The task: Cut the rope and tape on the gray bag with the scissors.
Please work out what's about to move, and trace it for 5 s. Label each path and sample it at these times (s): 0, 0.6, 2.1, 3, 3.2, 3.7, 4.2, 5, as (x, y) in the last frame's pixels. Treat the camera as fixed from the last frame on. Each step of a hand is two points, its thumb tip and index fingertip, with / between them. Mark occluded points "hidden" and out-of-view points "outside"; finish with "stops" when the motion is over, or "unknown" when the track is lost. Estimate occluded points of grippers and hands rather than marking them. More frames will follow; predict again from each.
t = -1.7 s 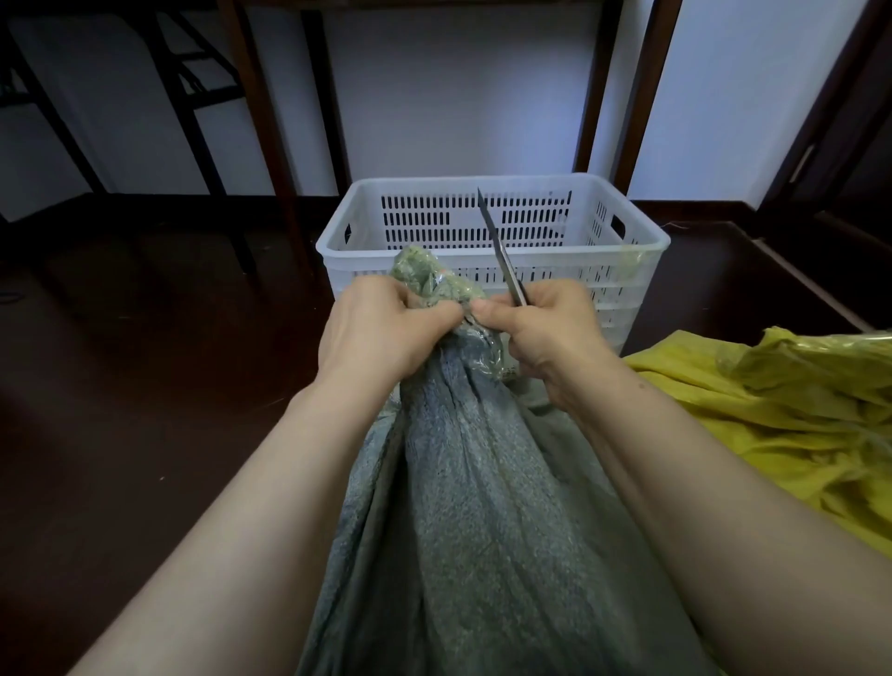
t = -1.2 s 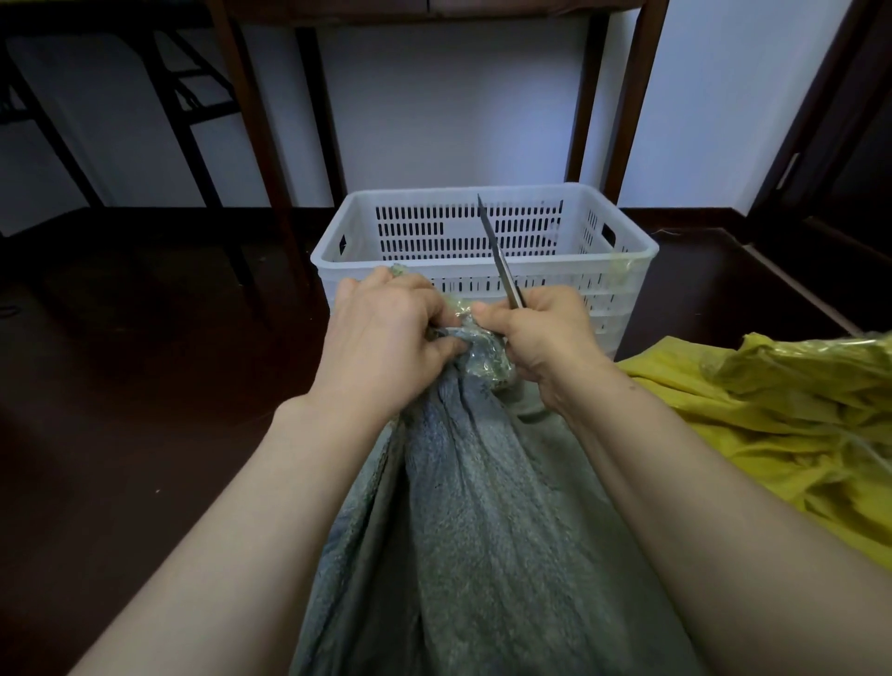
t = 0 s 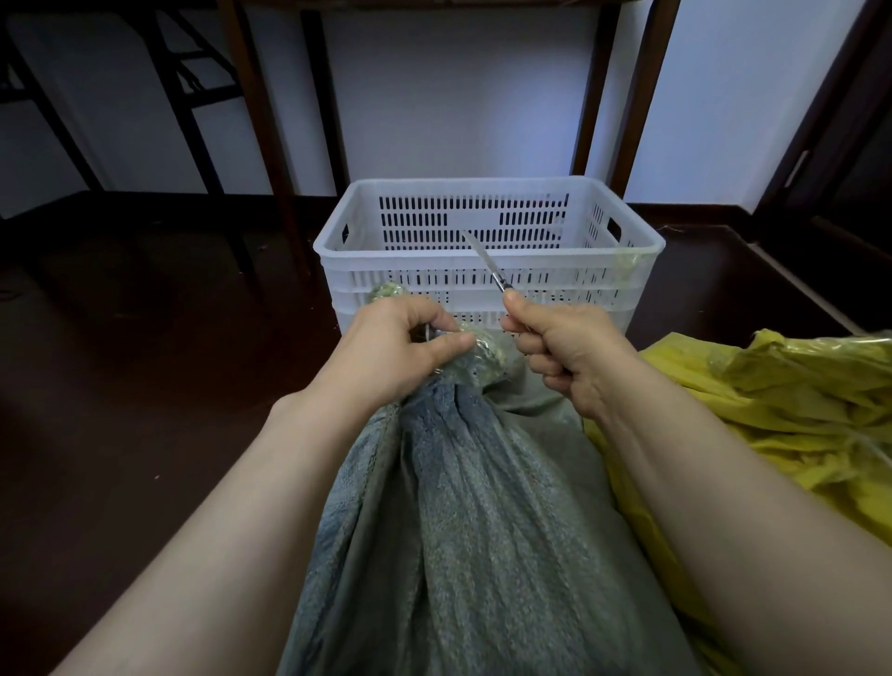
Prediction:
gray woven bag with taped neck: (481, 509) (490, 520) (462, 540) (472, 543) (469, 547) (465, 540) (473, 538) (481, 538)
slim metal knife: (505, 287) (512, 290) (511, 352) (503, 374) (515, 377) (536, 361) (490, 338) (512, 299)
left hand: (481, 338)/(463, 345) (486, 340)/(469, 362) (437, 395)/(427, 377) (451, 405)/(449, 379) (435, 408)/(440, 383) (447, 393)/(430, 375) (457, 378)/(464, 364) (502, 371)/(469, 388)
right hand: (495, 292)/(501, 327) (479, 331)/(494, 337) (520, 356)/(508, 347) (516, 373)/(495, 371) (529, 385)/(516, 379) (550, 383)/(561, 397) (457, 361)/(495, 382) (487, 313)/(517, 337)

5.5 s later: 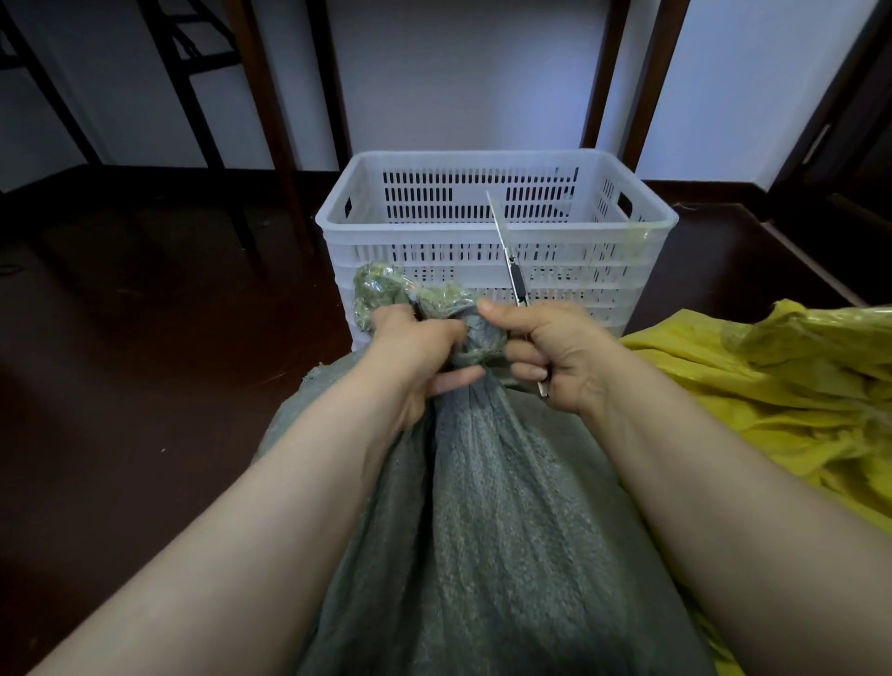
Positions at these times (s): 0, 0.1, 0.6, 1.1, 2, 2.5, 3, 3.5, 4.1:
gray woven bag with taped neck: (485, 502) (484, 502) (484, 494) (488, 498) (471, 491) (471, 494) (470, 498) (474, 499) (469, 492)
slim metal knife: (517, 283) (516, 280) (526, 259) (524, 261) (506, 310) (485, 310) (462, 310) (447, 287) (491, 261)
left hand: (461, 337)/(439, 313) (455, 335)/(438, 308) (488, 311)/(465, 291) (461, 255)/(488, 302) (414, 323)/(414, 319) (420, 319)/(406, 317) (409, 315)/(383, 327) (445, 318)/(433, 321) (409, 341)/(396, 348)
right hand: (474, 309)/(489, 323) (478, 310)/(501, 316) (485, 287)/(494, 294) (483, 287)/(490, 294) (512, 314)/(519, 333) (490, 310)/(507, 342) (466, 312)/(486, 334) (451, 292)/(466, 312) (501, 266)/(502, 283)

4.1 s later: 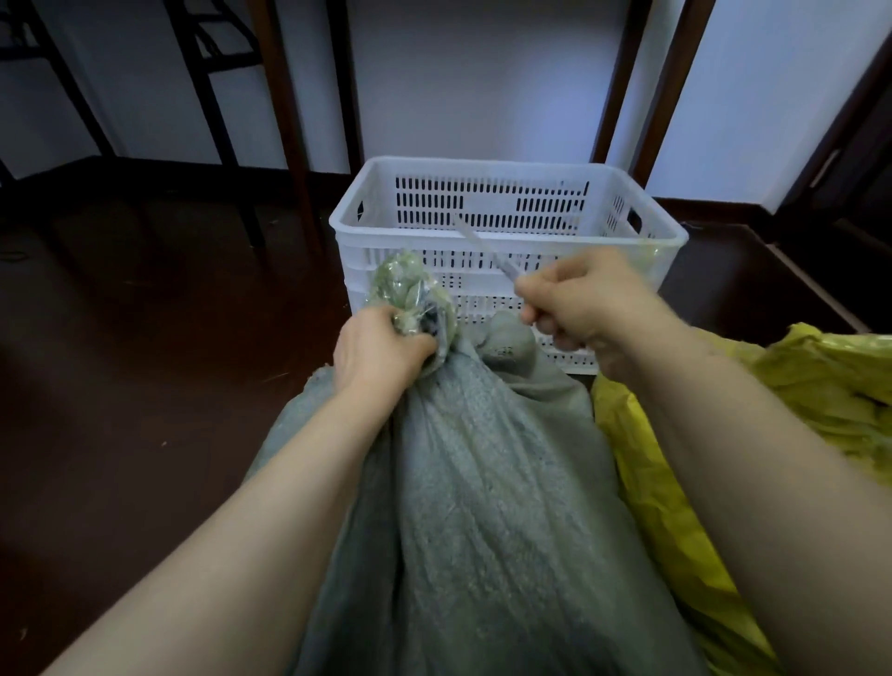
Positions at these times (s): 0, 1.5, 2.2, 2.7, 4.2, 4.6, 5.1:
gray woven bag with taped neck: (477, 499) (478, 496) (467, 495) (475, 502) (477, 494) (462, 483) (472, 495)
slim metal knife: (510, 270) (612, 277) (596, 262) (581, 248) (543, 264) (575, 237) (528, 333)
left hand: (422, 345)/(409, 351) (450, 272)/(419, 299) (437, 281)/(420, 315) (482, 326)/(448, 334) (454, 295)/(448, 309) (394, 285)/(397, 314) (457, 342)/(424, 305)
right hand: (520, 276)/(520, 293) (575, 258)/(573, 284) (550, 319)/(578, 300) (539, 304)/(560, 266) (493, 301)/(506, 308) (524, 286)/(529, 301) (484, 323)/(473, 352)

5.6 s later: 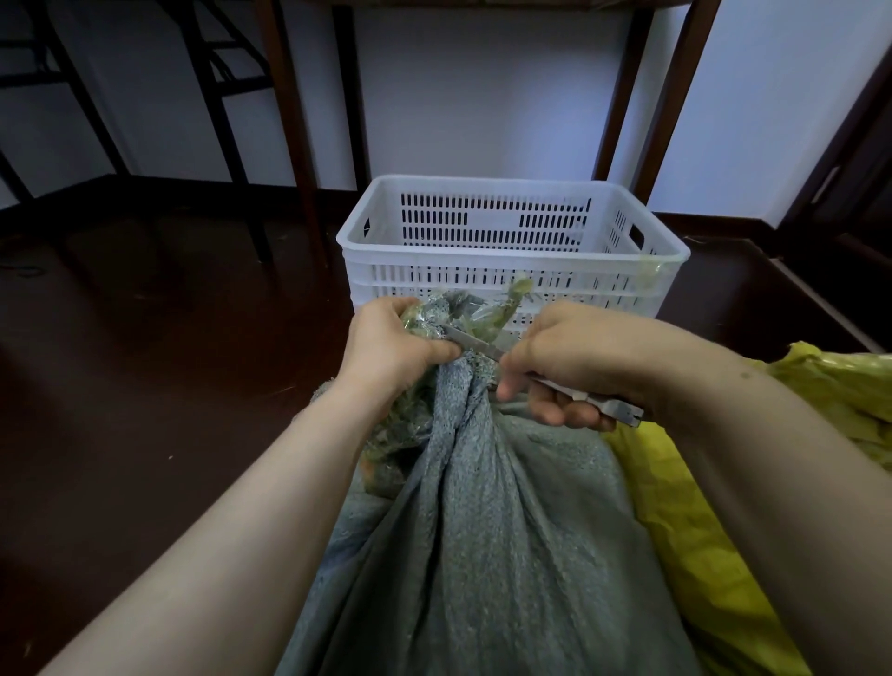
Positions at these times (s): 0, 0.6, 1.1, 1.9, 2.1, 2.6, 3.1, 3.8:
slim metal knife: (537, 378) (545, 393) (474, 335) (530, 293) (535, 297) (545, 277) (566, 282) (514, 295)
left hand: (466, 355)/(418, 304) (471, 346)/(418, 285) (467, 343)/(436, 314) (458, 351)/(444, 347) (490, 363)/(478, 335) (412, 286)/(414, 302) (424, 284)/(440, 296) (441, 364)/(454, 342)
right hand: (511, 375)/(510, 407) (499, 361)/(486, 379) (464, 343)/(462, 371) (521, 292)/(505, 310) (471, 298)/(510, 318) (502, 315)/(515, 316) (540, 307)/(546, 319) (463, 347)/(481, 316)

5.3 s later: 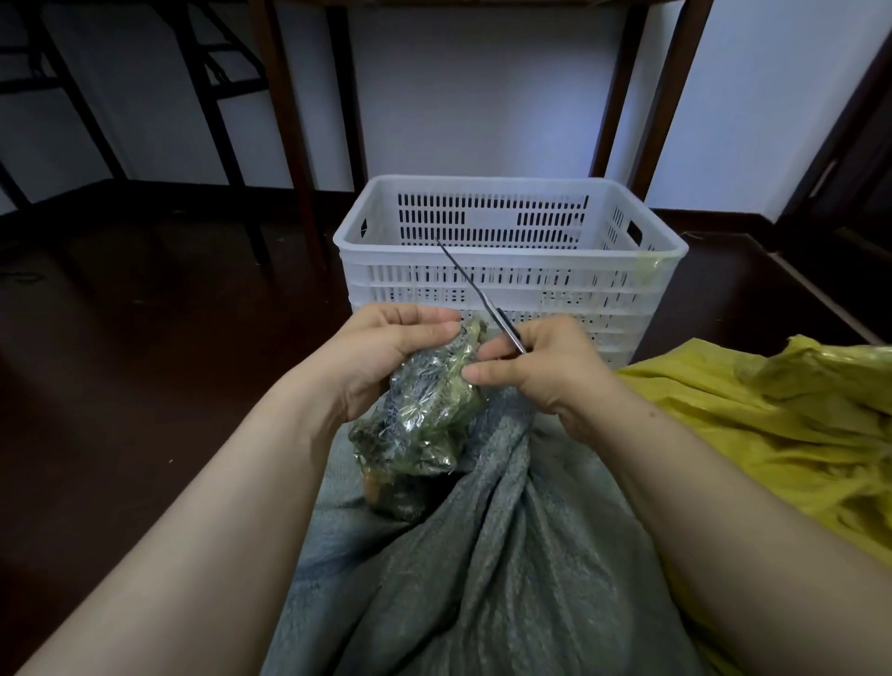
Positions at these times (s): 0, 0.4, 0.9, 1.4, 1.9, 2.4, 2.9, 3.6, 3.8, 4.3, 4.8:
slim metal knife: (505, 323) (497, 308) (522, 289) (516, 297) (530, 288) (530, 282) (562, 294) (590, 265) (557, 274) (593, 286) (604, 309)
left hand: (463, 333)/(464, 329) (447, 323)/(444, 293) (463, 300)/(448, 284) (483, 350)/(470, 318) (395, 327)/(398, 319) (485, 354)/(480, 348) (373, 356)/(413, 332) (491, 341)/(486, 327) (486, 335)/(486, 328) (489, 330)/(488, 325) (496, 364)/(496, 352)
right hand: (456, 378)/(477, 358) (449, 342)/(469, 341) (474, 335)/(490, 327) (482, 327)/(495, 334) (495, 326)/(494, 338) (483, 310)/(510, 328) (517, 318)/(529, 350) (525, 278)/(538, 313) (493, 323)/(513, 309) (521, 323)/(526, 321) (537, 336)/(563, 338)

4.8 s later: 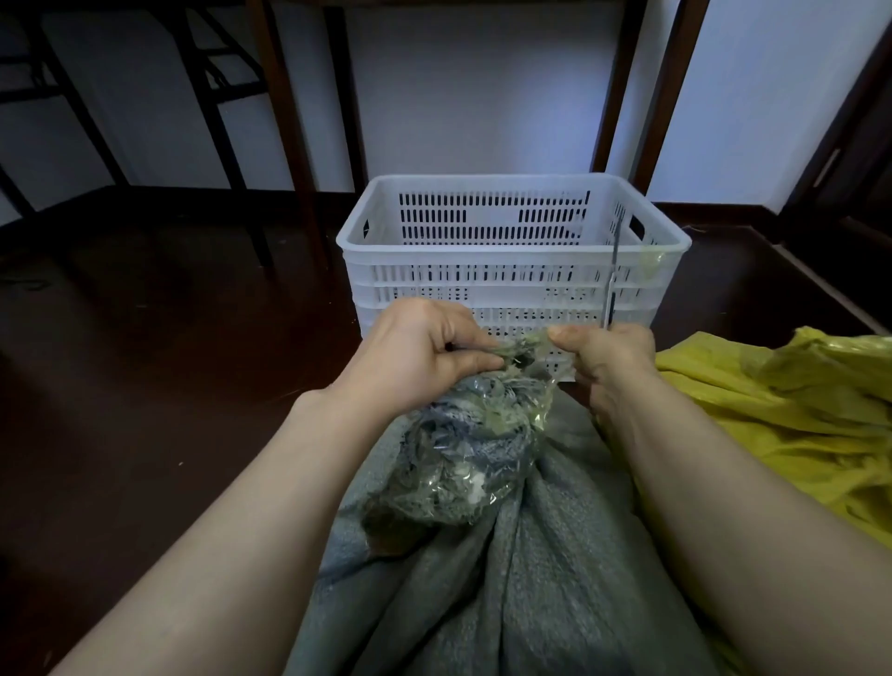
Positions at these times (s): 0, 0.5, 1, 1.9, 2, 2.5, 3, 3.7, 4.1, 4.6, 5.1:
gray woven bag with taped neck: (488, 532) (476, 522) (492, 511) (488, 517) (489, 518) (479, 521) (459, 519) (464, 514) stops
slim metal knife: (609, 304) (587, 293) (585, 244) (524, 288) (523, 294) (513, 278) (538, 273) (548, 288) (544, 286) (582, 228) (615, 232)
left hand: (503, 361)/(503, 348) (483, 313)/(441, 371) (475, 326)/(466, 320) (482, 337)/(447, 328) (481, 344)/(444, 346) (431, 339)/(410, 365) (416, 344)/(400, 380) (392, 356)/(403, 372) (450, 313)/(444, 340) (296, 346)/(301, 366) (372, 316)/(273, 236)
right hand: (542, 332)/(569, 334) (532, 313)/(543, 319) (521, 275)/(518, 279) (472, 339)/(499, 344) (461, 326)/(499, 337) (454, 321)/(463, 349) (460, 319)/(468, 333) (499, 293)/(500, 316) (479, 295)/(490, 319) (493, 278)/(498, 292) (541, 252)/(542, 247)

